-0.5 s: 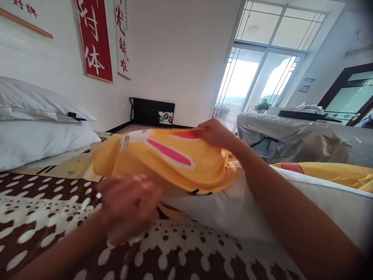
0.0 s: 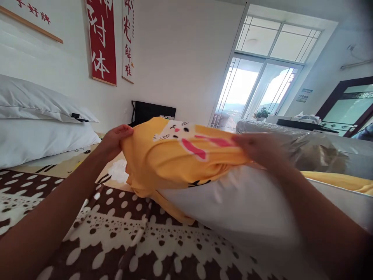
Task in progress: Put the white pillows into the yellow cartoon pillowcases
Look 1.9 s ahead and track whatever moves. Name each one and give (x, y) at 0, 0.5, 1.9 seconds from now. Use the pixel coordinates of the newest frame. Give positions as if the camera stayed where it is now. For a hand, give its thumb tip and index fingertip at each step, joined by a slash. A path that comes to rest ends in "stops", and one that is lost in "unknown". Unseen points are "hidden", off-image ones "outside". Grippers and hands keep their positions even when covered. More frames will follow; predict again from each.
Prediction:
white pillow: (245, 206) (246, 204) (265, 193)
left hand: (136, 130)/(133, 132) (132, 121)/(128, 110) (142, 142)/(143, 144)

